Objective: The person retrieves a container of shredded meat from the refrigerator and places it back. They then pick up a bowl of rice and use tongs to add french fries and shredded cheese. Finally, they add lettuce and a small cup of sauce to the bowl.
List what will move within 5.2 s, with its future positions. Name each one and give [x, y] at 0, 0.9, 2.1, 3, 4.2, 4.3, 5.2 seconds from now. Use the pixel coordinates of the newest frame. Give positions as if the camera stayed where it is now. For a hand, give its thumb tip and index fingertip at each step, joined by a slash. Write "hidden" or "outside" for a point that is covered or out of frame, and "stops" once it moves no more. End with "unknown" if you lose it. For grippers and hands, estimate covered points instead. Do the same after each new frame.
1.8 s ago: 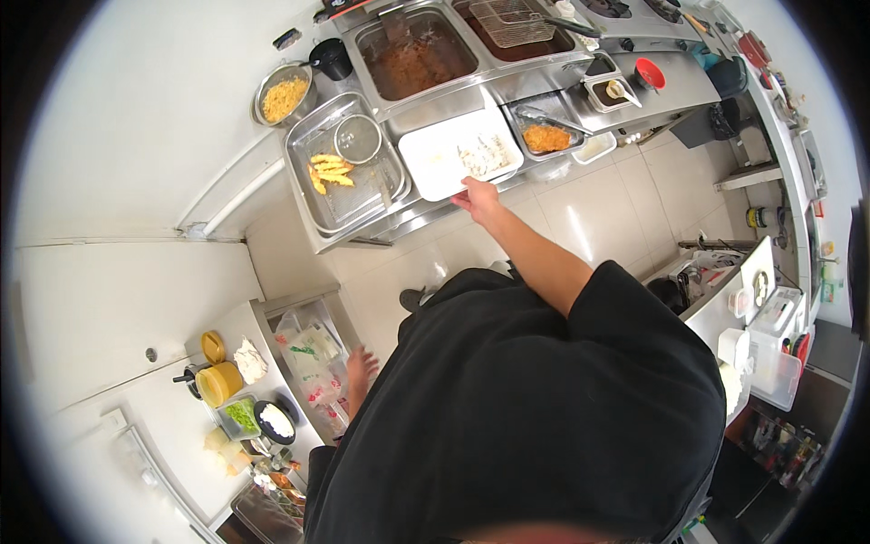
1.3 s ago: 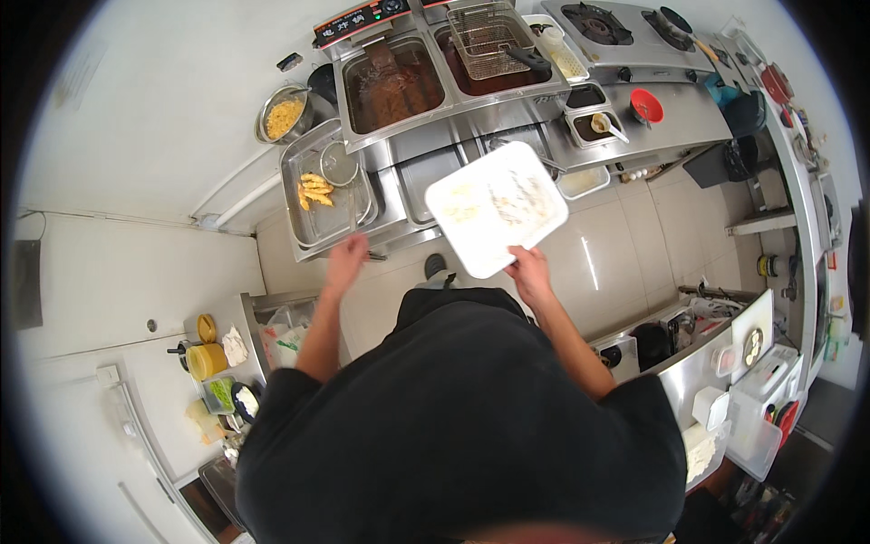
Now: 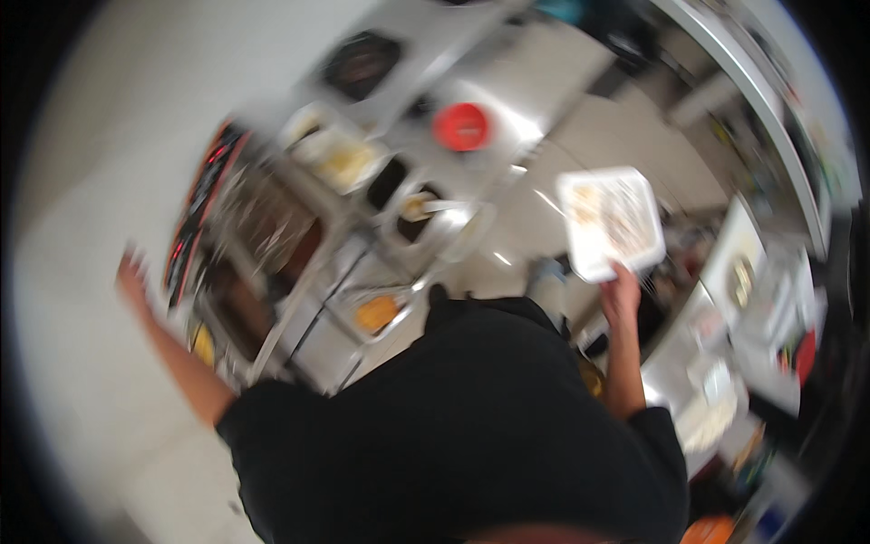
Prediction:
white plastic tray of floured food: [610, 222] [745, 111] [799, 283] [785, 341] [853, 291] [854, 291] [851, 271]
left hand: [129, 260]/[131, 250] [717, 86]/[714, 94] unknown
right hand: [615, 261]/[611, 253] [747, 139]/[740, 139] [786, 281]/[783, 281] [777, 331]/[774, 333] [844, 306]/[843, 300] [846, 304]/[844, 299] [843, 276]/[842, 272]

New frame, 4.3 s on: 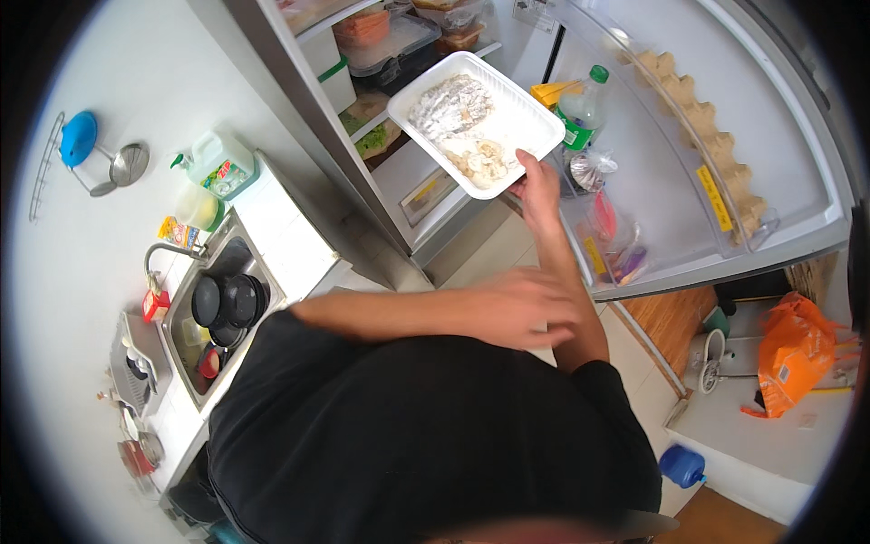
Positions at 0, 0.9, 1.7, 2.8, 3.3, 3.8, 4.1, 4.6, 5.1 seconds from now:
white plastic tray of floured food: [476, 124] [440, 103] [428, 93] hidden hidden hidden hidden hidden hidden
gray refrigerator door: [693, 150] [693, 150] [693, 150] [673, 150] hidden hidden hidden hidden hidden
left hand: [560, 332]/[564, 319] [428, 298]/[429, 301] [447, 297]/[442, 302] [413, 451]/[392, 435] unknown
right hand: [522, 156]/[509, 157] [461, 127]/[454, 129] [498, 275]/[498, 282] [578, 320]/[584, 318] [469, 313]/[474, 312] [297, 436]/[297, 433] [281, 468]/[285, 465] [248, 472]/[252, 467] [240, 522]/[241, 518]

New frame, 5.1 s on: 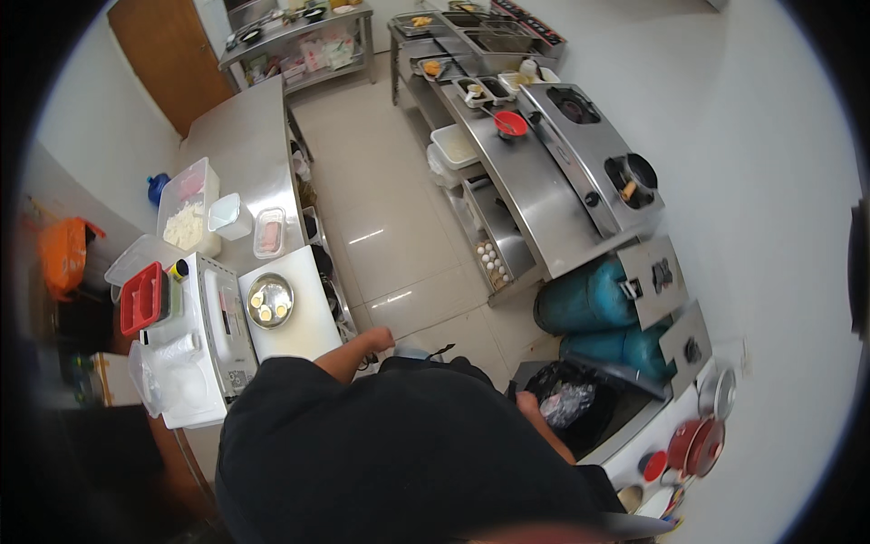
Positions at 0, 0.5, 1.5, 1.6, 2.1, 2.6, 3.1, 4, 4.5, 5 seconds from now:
black bowl of white rice: [313, 15] [313, 15] [313, 15] [313, 15] [313, 15] [313, 15] [313, 15] [343, 16] [364, 23] [370, 18]
metal tongs: hidden hidden hidden hidden hidden hidden hidden [449, 86] [451, 93] [430, 33]
left hand: [394, 342]/[387, 341] [394, 264]/[391, 264] [321, 160]/[323, 163] [323, 156]/[325, 158] [313, 84]/[309, 92] [325, 61]/[325, 64] [298, 37]/[299, 46] [326, 31]/[328, 33] [344, 32]/[344, 36] [350, 28]/[351, 32]
right hand: [515, 391]/[512, 395] [498, 295]/[498, 301] [377, 78]/[383, 84] [373, 71]/[377, 78] [378, 68]/[382, 74] [423, 18]/[422, 20] [404, 4]/[406, 7] [427, 88]/[428, 97] [449, 110]/[453, 115] [428, 49]/[436, 53]

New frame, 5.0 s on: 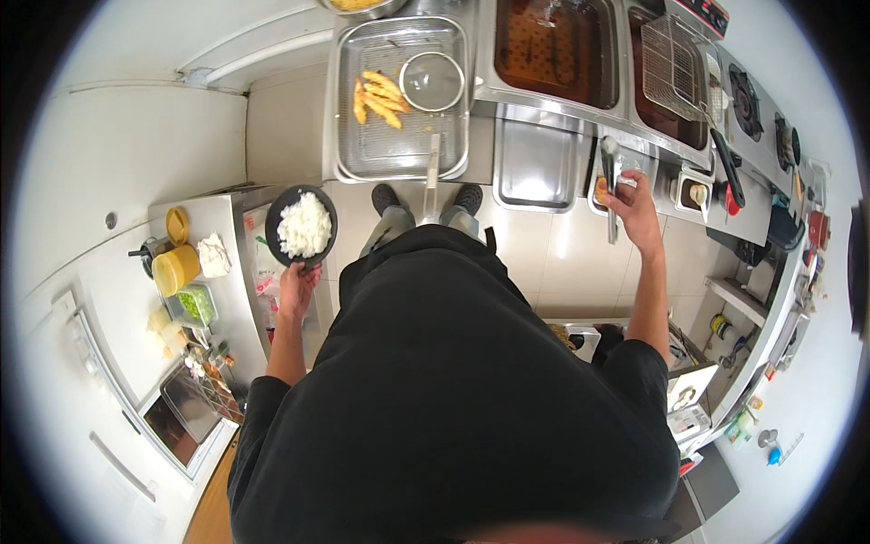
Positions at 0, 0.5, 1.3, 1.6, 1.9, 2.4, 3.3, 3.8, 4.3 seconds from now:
black bowl of white rice: [302, 226] [262, 180] [258, 156] [248, 145] [242, 148] [246, 146] [242, 148] [236, 146] [240, 153]
metal tongs: [610, 188] [425, 136] [372, 119] [295, 130] [297, 132] [389, 110] [296, 105] [255, 140] [288, 66]
golden tempura shrimp: hidden hidden [364, 84] [285, 96] [286, 98] [293, 99] [290, 98] [284, 92] [288, 103]
golden tempura shrimp: hidden hidden hidden hidden hidden hidden [302, 103] [274, 131] [320, 130]
left hand: [299, 262]/[308, 259] [280, 209]/[289, 204] [293, 176]/[306, 151] [295, 158]/[307, 129] [288, 149]/[303, 128] [274, 150]/[291, 135] [270, 149]/[283, 136] [280, 150]/[280, 128] [273, 158]/[280, 140]
right hand: [607, 194]/[613, 180] [434, 125]/[438, 119] [387, 119]/[408, 117] [308, 128]/[335, 117] [307, 128]/[334, 121] [402, 117]/[433, 110] [339, 86]/[337, 78] [296, 122]/[304, 119] [337, 57]/[349, 31]

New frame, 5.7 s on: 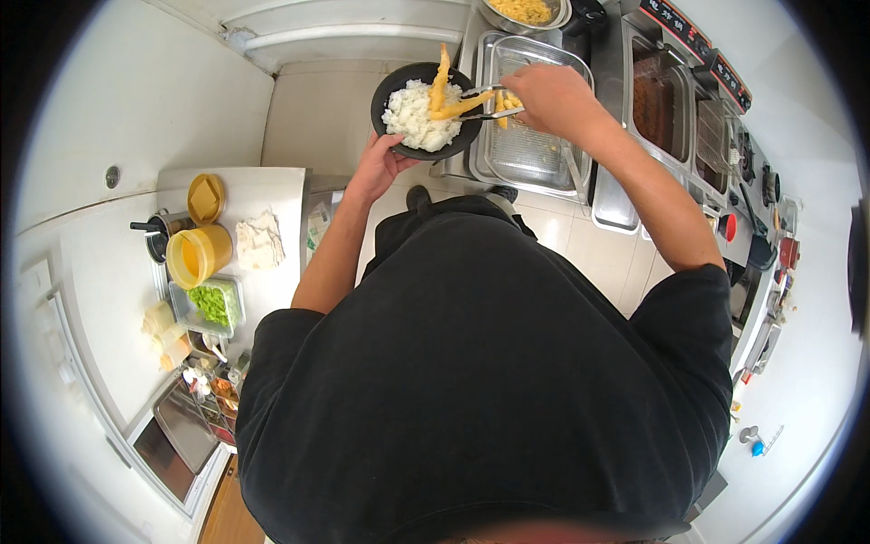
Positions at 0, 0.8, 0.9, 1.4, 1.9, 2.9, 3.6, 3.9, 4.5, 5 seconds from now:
black bowl of white rice: [427, 112] [419, 117] [416, 117] [423, 121] [438, 110] [430, 118] [430, 117] [437, 115] stops
metal tongs: [498, 102] [558, 79] [536, 104] [543, 123] [479, 105] [568, 72] [566, 89] [548, 41] [459, 73] [468, 75]
golden tempura shrimp: [440, 82] [431, 87] [428, 87] [436, 91] [455, 72] [449, 88] [447, 88] [457, 88] [446, 85] [450, 88]
golden tempura shrimp: [465, 105] [457, 117] [454, 119] [461, 125] [464, 115] [468, 124] [466, 123] [474, 126] [480, 124] [482, 127]
golden tempura shrimp: [500, 112] [500, 112] [500, 112] [506, 103] [426, 68] [409, 89] [408, 87] [419, 84] [422, 83] [427, 83]
golden tempura shrimp: hidden hidden hidden hidden hidden [526, 107] [539, 86] [506, 52] [457, 101] [461, 102]
golden tempura shrimp: hidden hidden hidden hidden hidden [521, 114] [529, 87] [510, 113] stops
right hand: [525, 107]/[514, 84] [573, 92]/[586, 77] [548, 117]/[561, 106] [528, 121]/[547, 128] [477, 110]/[496, 115] [571, 92]/[589, 84] [584, 96]/[585, 96] [578, 52]/[580, 45] [488, 68]/[489, 63] [493, 59]/[488, 51]

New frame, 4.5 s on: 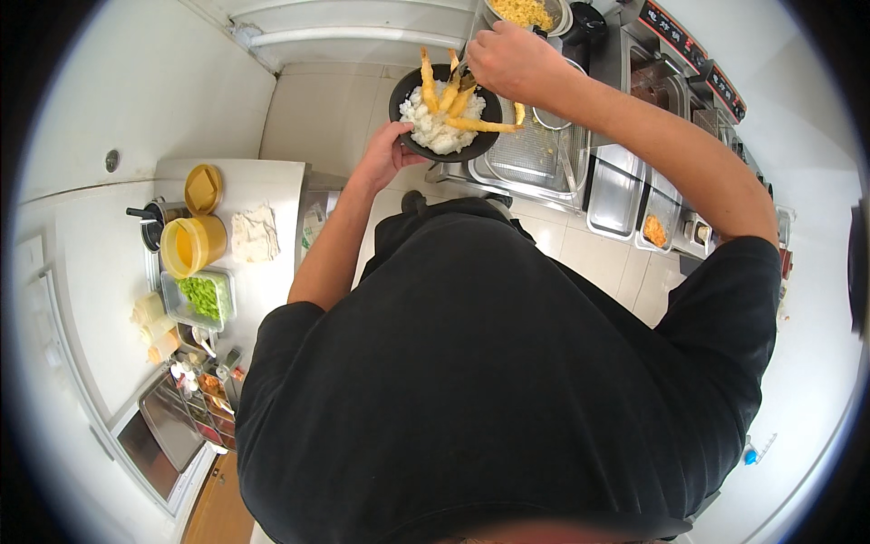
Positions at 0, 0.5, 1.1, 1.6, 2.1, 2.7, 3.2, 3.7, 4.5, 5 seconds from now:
black bowl of white rice: [444, 114] [448, 115] [452, 111] [452, 109] [442, 82] [448, 95] stops
metal tongs: [466, 72] [475, 74] [462, 73] [480, 47] [485, 65] [481, 74] [459, 84] [458, 94] [462, 99] [520, 106]
golden tempura shrimp: [451, 86] [455, 88] [455, 88] [462, 82] [436, 52] [441, 54] [429, 50] [437, 51] [441, 51] [448, 53]
golden tempura shrimp: [483, 125] [484, 128] [487, 122] [490, 120] [470, 81] [469, 96] [499, 80] [501, 82] [497, 88] [485, 98]
golden tempura shrimp: [428, 82] [433, 83] [436, 78] [436, 80] [410, 62] [420, 72] [415, 68] [416, 68] [426, 66] [428, 68]
golden tempura shrimp: [464, 98] [468, 98] [467, 99] [473, 86] [448, 49] [456, 62] [453, 55] [458, 59] [459, 62] [463, 66]
left hand: [407, 122]/[420, 122] [409, 123]/[422, 123] [413, 119]/[427, 118] [417, 117]/[425, 111] [426, 113]/[416, 92] [431, 124]/[420, 102] [429, 120]/[421, 99] [428, 119]/[426, 98] [428, 120]/[426, 99] [419, 114]/[421, 102]
right hand: [494, 69]/[496, 64] [500, 59]/[495, 52] [489, 78]/[495, 77] [500, 64]/[529, 50] [489, 80]/[524, 81] [479, 87]/[513, 92] [461, 105]/[491, 100] [463, 120]/[486, 103] [461, 122]/[490, 112] [545, 119]/[543, 86]

